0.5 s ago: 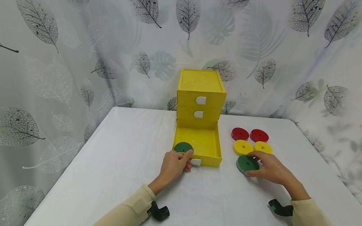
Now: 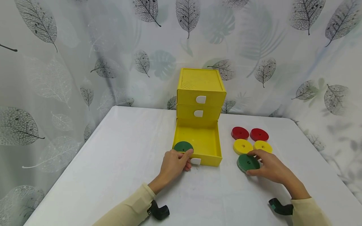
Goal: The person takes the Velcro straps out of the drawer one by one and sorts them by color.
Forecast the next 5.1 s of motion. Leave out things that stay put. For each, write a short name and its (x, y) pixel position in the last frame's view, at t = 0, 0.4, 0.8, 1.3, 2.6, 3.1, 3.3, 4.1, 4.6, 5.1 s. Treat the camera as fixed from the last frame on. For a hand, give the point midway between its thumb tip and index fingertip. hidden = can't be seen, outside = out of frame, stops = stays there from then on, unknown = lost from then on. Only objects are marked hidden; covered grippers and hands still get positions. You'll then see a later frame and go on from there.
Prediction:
green Velcro strap roll: (183, 148) (183, 148) (183, 148) (183, 148) (183, 148) (183, 148) (182, 148) (184, 147) (190, 142) (193, 139)
right hand: (248, 165) (245, 159) (237, 147) (219, 141) (189, 143) (185, 148) (184, 149) (184, 148) (189, 144) (193, 141)

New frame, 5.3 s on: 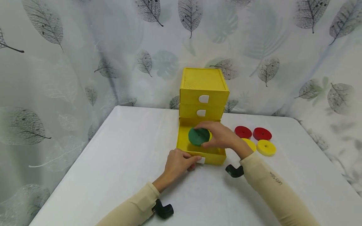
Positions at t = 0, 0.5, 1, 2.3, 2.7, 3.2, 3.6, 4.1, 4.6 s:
yellow drawer with white handle: (201, 146) (201, 144) (201, 141) (202, 136) (201, 134) (200, 132) (200, 128) (200, 127) (200, 125)
green Velcro strap roll: (199, 136) (207, 132) (220, 133) (260, 143) (267, 148) (274, 154) (279, 161) (276, 164) (274, 165)
left hand: (199, 162) (200, 159) (200, 156) (201, 148) (199, 145) (199, 139) (199, 134) (200, 133) (199, 130)
right hand: (200, 139) (208, 135) (220, 135) (260, 144) (267, 148) (273, 155) (278, 161) (276, 164) (273, 166)

